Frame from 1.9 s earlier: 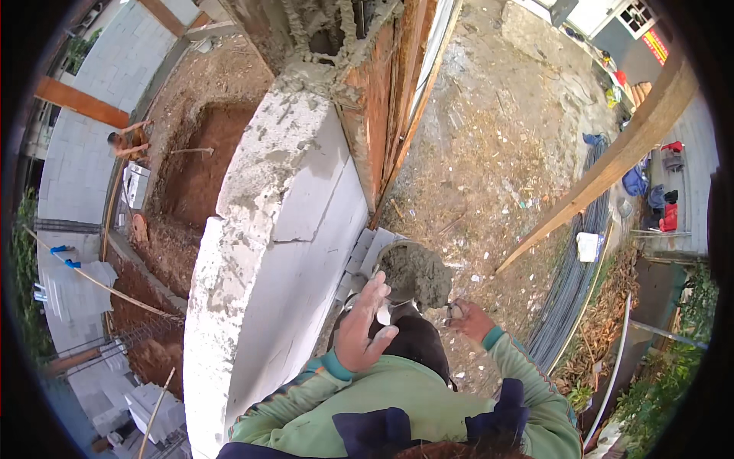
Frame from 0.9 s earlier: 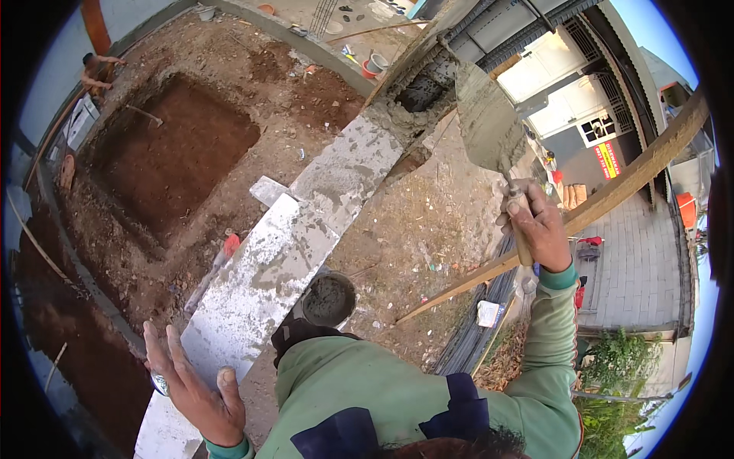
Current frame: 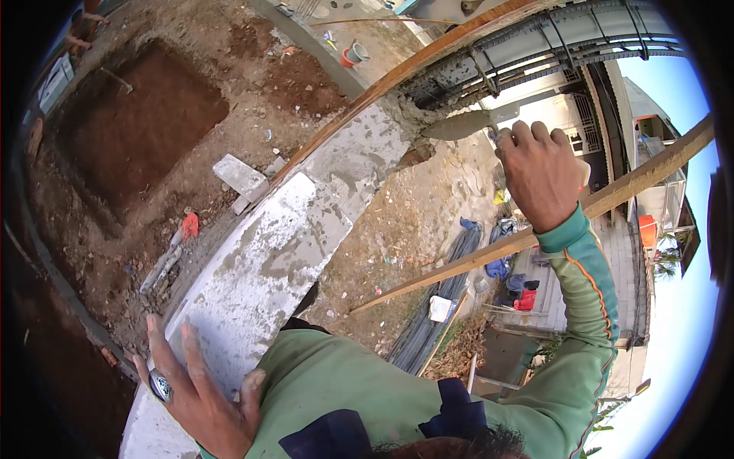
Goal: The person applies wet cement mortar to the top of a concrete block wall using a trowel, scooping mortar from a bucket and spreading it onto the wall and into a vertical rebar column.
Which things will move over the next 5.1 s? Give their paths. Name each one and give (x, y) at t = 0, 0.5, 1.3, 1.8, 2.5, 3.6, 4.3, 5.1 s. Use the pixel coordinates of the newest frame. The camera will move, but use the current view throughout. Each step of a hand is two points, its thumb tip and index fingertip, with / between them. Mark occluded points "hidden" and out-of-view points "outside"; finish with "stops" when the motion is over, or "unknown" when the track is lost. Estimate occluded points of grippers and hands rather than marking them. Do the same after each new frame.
wooden-handled steel trowel: (479, 119) (472, 107) (479, 122) (482, 138) (530, 80) (424, 88) (386, 144) (439, 152)
left hand: (261, 371)/(187, 326) (257, 372)/(190, 326) (255, 371)/(190, 327) (257, 370)/(194, 324) (243, 359)/(185, 317) (236, 352)/(187, 318) (234, 356)/(188, 322) (240, 357)/(185, 321)
right hand: (511, 148)/(518, 146) (508, 129)/(517, 131) (516, 133)/(512, 118) (506, 159)/(511, 153) (513, 99)/(514, 106) (419, 103)/(401, 97) (390, 168)/(366, 170) (440, 175)/(418, 176)

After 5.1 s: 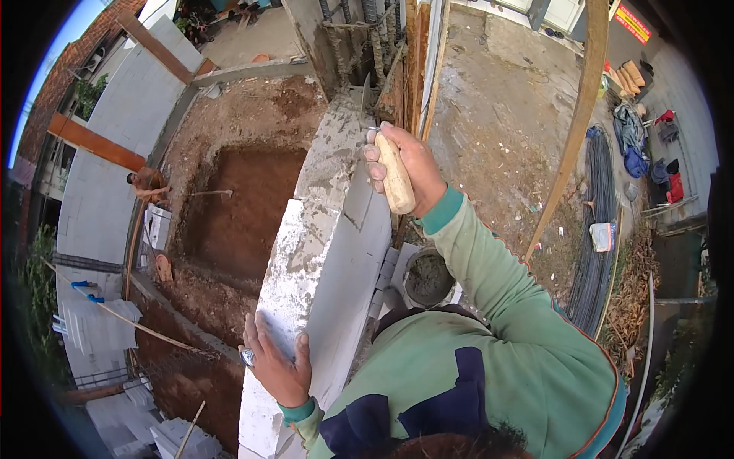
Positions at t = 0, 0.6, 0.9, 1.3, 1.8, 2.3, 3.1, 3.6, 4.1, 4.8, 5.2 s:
wooden-handled steel trowel: (370, 115) (457, 274) (440, 288) (415, 290) (433, 296) (410, 304) (478, 260) (429, 21) (477, 89) (430, 300) (406, 287)
dark mortar bucket with white handle grip: (431, 279) (431, 279) (431, 279) (424, 276) (417, 288) (414, 287) (411, 282) stops
left hand: (304, 336)/(258, 316) (390, 307)/(387, 286) (395, 314)/(387, 306) (397, 281)/(391, 279) (392, 303)/(388, 295) (394, 294)/(388, 287) (382, 326)/(367, 302) (298, 329)/(261, 307) (305, 323)/(274, 302) (405, 302)/(392, 294) (385, 286)/(371, 277)
right hand: (389, 130)/(371, 145) (455, 292)/(456, 292) (439, 283)/(440, 284) (416, 302)/(420, 299) (434, 307)/(436, 307) (413, 308)/(414, 310) (513, 284)/(508, 275) (469, 5)/(478, 6) (524, 101)/(523, 93) (424, 317)/(427, 320) (407, 302)/(411, 300)

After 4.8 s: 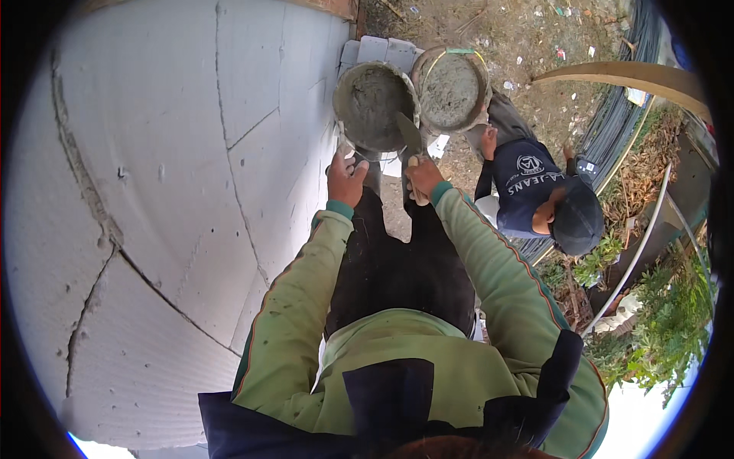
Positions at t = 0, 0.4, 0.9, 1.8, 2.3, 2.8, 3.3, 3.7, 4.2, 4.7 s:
wooden-handled steel trowel: (412, 138) (377, 104) (393, 112) (380, 178) hidden hidden hidden hidden hidden (439, 125)
left hand: (364, 165)/(342, 146) (342, 112)/(319, 100) (332, 118)/(330, 113) (316, 210)/(310, 196) (319, 211)/(319, 205) (340, 234)/(339, 234) (333, 219)/(329, 217) (326, 205)/(330, 201) (317, 207)/(319, 203) (352, 165)/(333, 162)
right hand: (403, 168)/(408, 170) (379, 129)/(386, 124) (390, 133)/(394, 134) (410, 219)/(411, 207) unknown

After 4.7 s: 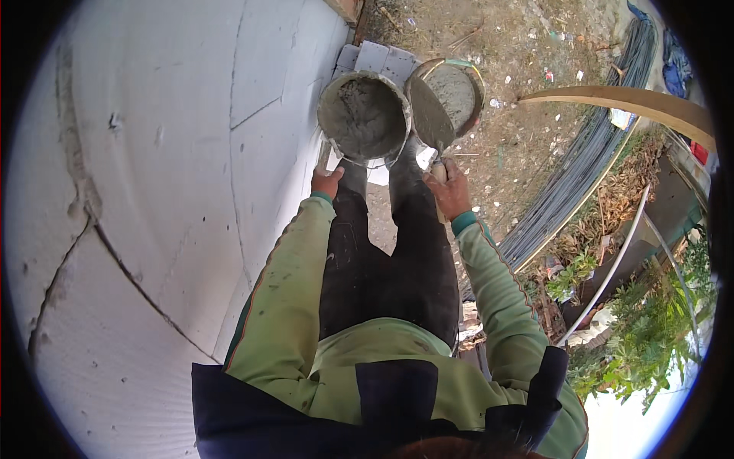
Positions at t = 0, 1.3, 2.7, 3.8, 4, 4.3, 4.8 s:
wooden-handled steel trowel: (436, 129) (492, 142) (424, 146) hidden hidden hidden (444, 92)
dark mortar bucket with white handle grip: (364, 117) (428, 118) (405, 105) (424, 104) (425, 107) (416, 111) (420, 114)
left hand: (341, 168)/(321, 164) (385, 139)/(378, 127) (366, 118)/(347, 97) (401, 117)/(362, 97) (401, 120)/(364, 101) (379, 124)/(355, 104) (394, 130)/(375, 111)
right hand: (426, 177)/(436, 169) (474, 180)/(477, 170) (445, 176)/(451, 166) unknown

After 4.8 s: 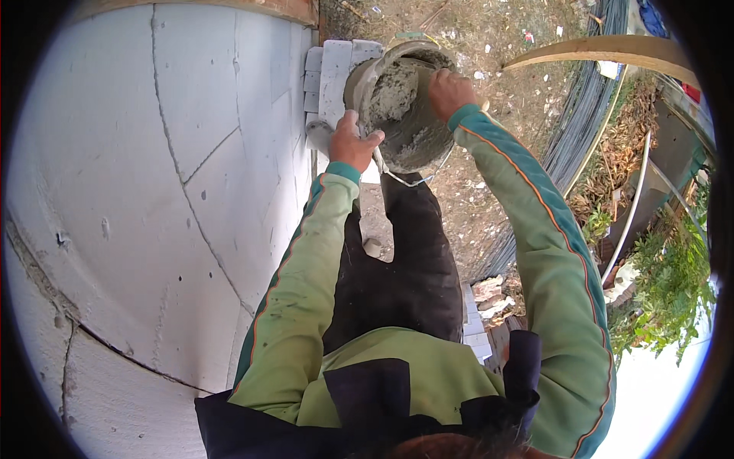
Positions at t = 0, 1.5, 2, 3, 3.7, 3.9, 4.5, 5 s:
wooden-handled steel trowel: (427, 78) hidden hidden (494, 300) hidden hidden hidden hidden
dark mortar bucket with white handle grip: (404, 109) (391, 126) (393, 88) (594, 367) (497, 84) (437, 35) (427, 12) (397, 62)
left hand: (378, 135)/(352, 117) (388, 178)/(378, 167) (381, 150)/(363, 133) (398, 443)/(387, 396) (406, 269)/(363, 156) (404, 188)/(371, 107) (376, 151)/(384, 122) (374, 152)/(373, 121)

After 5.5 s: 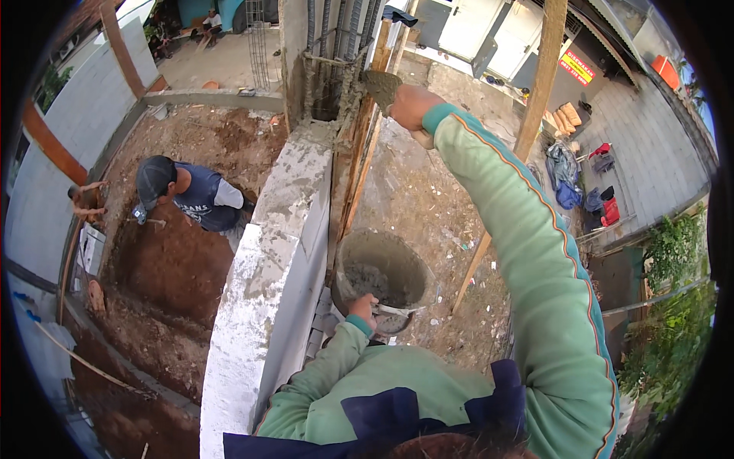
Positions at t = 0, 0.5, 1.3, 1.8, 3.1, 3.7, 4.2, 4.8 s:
wooden-handled steel trowel: (385, 94) (410, 112) (373, 152) (355, 165) (313, 91) (366, 84) (412, 274) (419, 273)
dark mortar bucket with white handle grip: (381, 273) (375, 284) (365, 289) (362, 296) (365, 286) (364, 291) (388, 286) (402, 279)
left hand: (374, 301)/(368, 296) (367, 303)/(368, 301) (360, 315)/(361, 311) (354, 322)/(356, 318) (373, 307)/(365, 308) (368, 309)/(367, 310) (373, 322)/(361, 306) (375, 318)/(366, 289)
right hand: (404, 114)/(409, 113) (422, 129)/(423, 140) (387, 167)/(377, 178) (370, 189)/(372, 191) (351, 97)/(357, 94) (409, 65)/(403, 59) (423, 276)/(425, 278) (435, 281)/(438, 285)

